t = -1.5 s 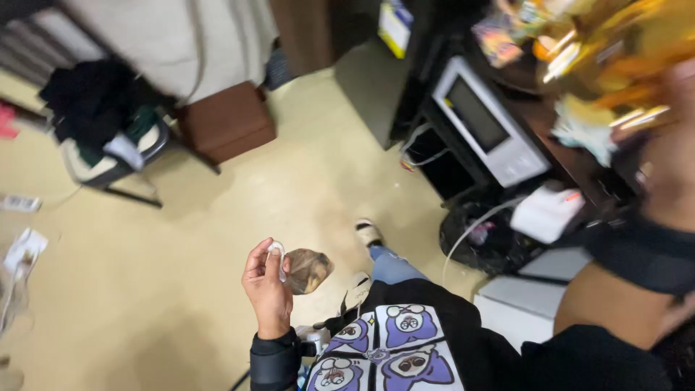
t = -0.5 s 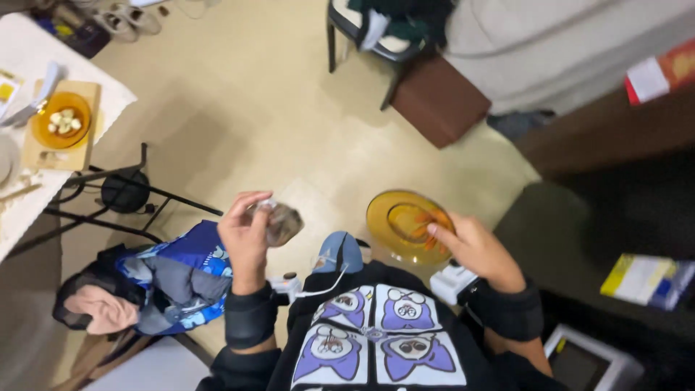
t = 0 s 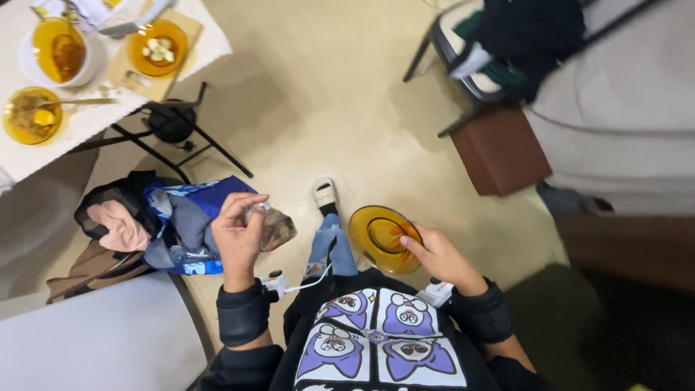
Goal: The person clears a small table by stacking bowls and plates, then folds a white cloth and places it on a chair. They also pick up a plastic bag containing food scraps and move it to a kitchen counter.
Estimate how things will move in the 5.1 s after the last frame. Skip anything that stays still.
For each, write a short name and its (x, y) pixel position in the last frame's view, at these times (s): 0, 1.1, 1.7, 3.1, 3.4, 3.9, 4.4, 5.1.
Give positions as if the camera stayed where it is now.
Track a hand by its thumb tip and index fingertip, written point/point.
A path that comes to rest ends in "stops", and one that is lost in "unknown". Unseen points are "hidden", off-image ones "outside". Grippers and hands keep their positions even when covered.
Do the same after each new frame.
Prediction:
small plastic bag of food scraps: (275, 228) (209, 124) (232, 86) (188, 114) (201, 110) (222, 103) (220, 73) (230, 101)
empty amber glass plate: (386, 239) (251, 74) (234, 6) outside outside (148, 28) (159, 34) (158, 35)
left hand: (261, 208)/(266, 198) (202, 96)/(207, 100) (212, 69)/(226, 79) (193, 118)/(178, 118) (196, 99)/(198, 104) (191, 73)/(197, 84) (187, 78)/(191, 85) (192, 70)/(191, 86)
right hand: (403, 238)/(397, 232) (258, 58)/(261, 59) outside outside outside (148, 1)/(127, 14) (173, 15)/(160, 29) (173, 16)/(159, 29)

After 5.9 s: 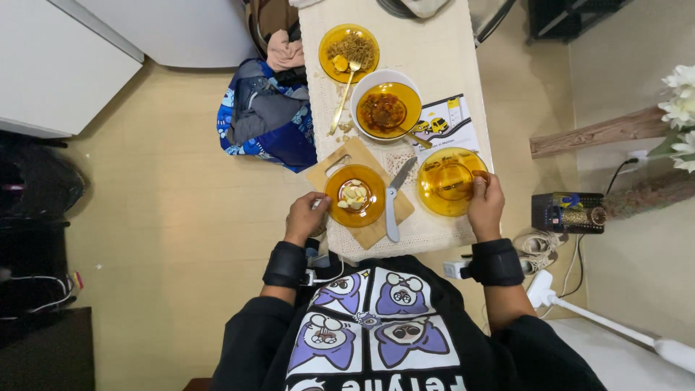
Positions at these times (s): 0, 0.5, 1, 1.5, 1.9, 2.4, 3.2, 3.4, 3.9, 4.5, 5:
empty amber glass plate: (452, 181) (449, 165) stops
gold fork: (413, 136) (413, 136) (410, 137) (407, 137) (459, 145) (452, 178) stops
left hand: (329, 199)/(325, 198) (331, 201)/(322, 198) (333, 205)/(322, 197) (327, 209)/(318, 198) (328, 209)/(320, 198) (330, 212)/(324, 200) (329, 213)/(323, 202) (330, 214)/(325, 203) (328, 212)/(323, 201) stops
right hand: (477, 177)/(474, 174) (464, 176)/(467, 171) (424, 143)/(435, 136) (435, 144)/(431, 141) (491, 161)/(485, 156) (473, 200)/(470, 196) (401, 163)/(402, 140) (395, 160)/(394, 133) (391, 148)/(386, 141) (387, 144)/(386, 143) (383, 127)/(388, 79)

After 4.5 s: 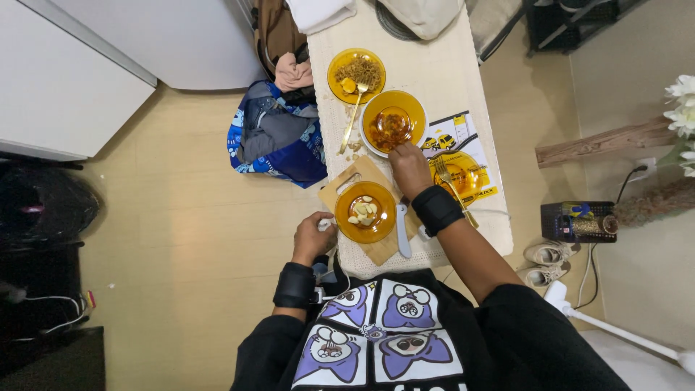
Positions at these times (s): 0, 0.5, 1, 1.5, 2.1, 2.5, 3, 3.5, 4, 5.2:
small plastic bag of food scraps: (328, 238) (326, 237) (325, 238) (327, 238) (330, 240) (332, 239) (321, 226) (341, 194) (341, 191) (313, 216)
amber glass garlic plate: (365, 212) (365, 212) (365, 212) (365, 212) (364, 214) (364, 212) (355, 194) (372, 162) (367, 151) (358, 191)
left hand: (336, 226)/(331, 218) (335, 226)/(329, 216) (335, 226)/(328, 215) (337, 227)/(330, 216) (342, 228)/(338, 225) (342, 222)/(342, 218) (332, 201)/(332, 194) (351, 164)/(350, 167) (354, 157)/(352, 159) (333, 190)/(341, 189)
right hand: (393, 162)/(393, 161) (389, 145)/(393, 99) (384, 155)/(383, 104) (381, 156)/(376, 103) (384, 144)/(390, 127) (356, 227)/(351, 193) (347, 204)/(343, 189) (381, 146)/(382, 138) (362, 157)/(360, 146) (385, 228)/(378, 208)

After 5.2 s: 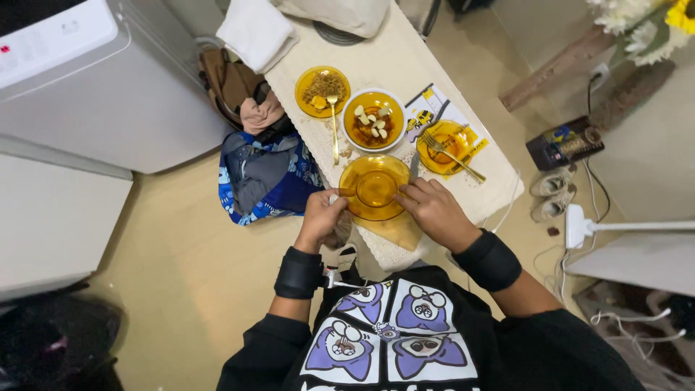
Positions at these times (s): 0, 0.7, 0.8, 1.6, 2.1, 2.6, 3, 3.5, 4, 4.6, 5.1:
small plastic bag of food scraps: (339, 229) (349, 250) (348, 244) (335, 176) (325, 152) (327, 154) (326, 153) (326, 153) (326, 153) (325, 153) (284, 131)
amber glass garlic plate: (375, 187) (400, 221) (397, 216) (373, 142) (373, 128) (370, 128) (369, 123) stops
left hand: (347, 199)/(354, 195) (365, 212)/(369, 220) (362, 210)/(364, 212) (342, 139)/(342, 130) (345, 123)/(343, 113) (346, 122)/(345, 107) (343, 127)/(343, 102) (346, 129)/(346, 103) (350, 130)/(348, 101) (349, 128)/(347, 99) (306, 98)/(300, 113)
right hand: (412, 210)/(398, 195) (433, 253)/(420, 238) (429, 247)/(420, 236) (395, 150)/(409, 125) (377, 132)/(401, 128) (380, 132)/(399, 126) (372, 131)/(390, 115) (370, 131)/(392, 116) (372, 119)/(390, 104) (371, 119)/(390, 100) (393, 137)/(405, 128)

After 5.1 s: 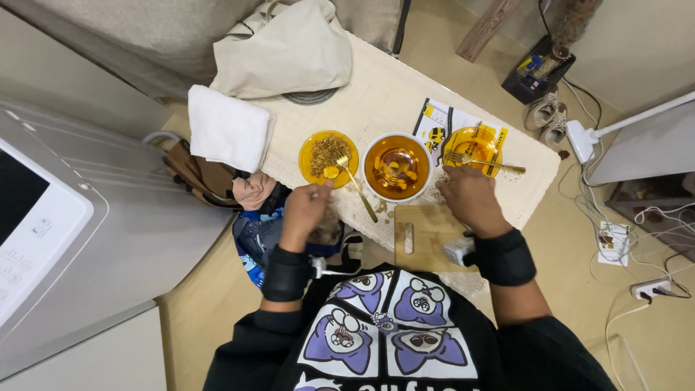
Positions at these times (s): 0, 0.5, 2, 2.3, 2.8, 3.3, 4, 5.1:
small plastic bag of food scraps: (325, 227) (310, 221) (312, 237) (344, 235) (382, 244) (370, 231) stops
amber glass plate with noodles: (329, 159) (329, 159) (320, 168) (351, 166) (390, 171) (381, 165) (387, 165) (389, 165)
gold fork: (358, 189) (358, 189) (355, 205) (397, 215) (478, 235) (476, 234) (448, 242) (450, 243)
left hand: (330, 185)/(329, 200) (309, 187)/(311, 193) (305, 194)/(313, 199) (335, 195)/(343, 202) (372, 199)/(379, 205) (365, 190)/(370, 190) (371, 181)/(371, 191) (373, 183)/(376, 194)
right hand: (439, 185)/(444, 169) (424, 226)/(424, 218) (386, 231)/(378, 206) (425, 239)/(417, 217) (491, 252)/(482, 230) (480, 257)/(475, 249) (461, 262)/(456, 259) (455, 261)/(460, 261)

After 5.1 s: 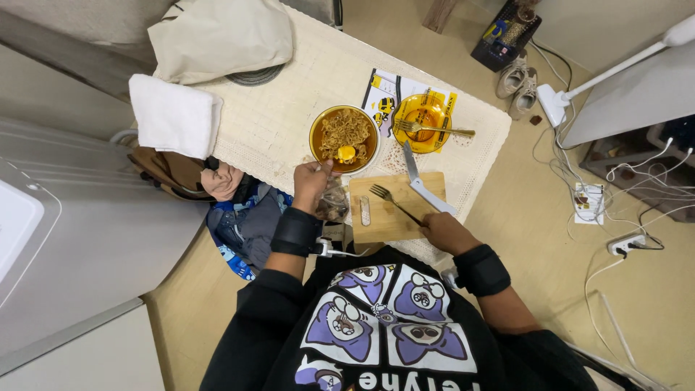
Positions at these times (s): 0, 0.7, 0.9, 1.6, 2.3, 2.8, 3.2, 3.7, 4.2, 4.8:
small plastic bag of food scraps: (333, 202) (320, 219) (307, 235) (309, 252) (313, 237) (309, 242) (311, 246) (319, 243) (309, 251) (310, 250)
gold fork: (435, 129) (435, 129) (430, 130) (428, 168) (406, 215) (411, 221) stops
gold fork: (399, 207) (411, 216) stops
folding knife with pale handle: (418, 185) (418, 185) (418, 185) (418, 185) (418, 185) (417, 184) (449, 179) (438, 182) (417, 194) (419, 208)
left hand: (331, 158)/(336, 169) (320, 183)/(322, 190) (298, 204)/(304, 205) (296, 222)/(302, 220) (308, 205)/(312, 205) (303, 210)/(307, 211) (304, 214)/(309, 213) (312, 212)/(315, 212) (298, 220)/(302, 219) (301, 218)/(304, 218)
right hand: (420, 229)/(425, 229) (454, 161)/(453, 151) (453, 149)/(447, 145) (462, 188)/(457, 185) (421, 228)/(422, 224) (426, 207)/(429, 197) (464, 200)/(464, 188) (444, 195)/(447, 185) (422, 204)/(426, 198) (444, 155)/(444, 145)

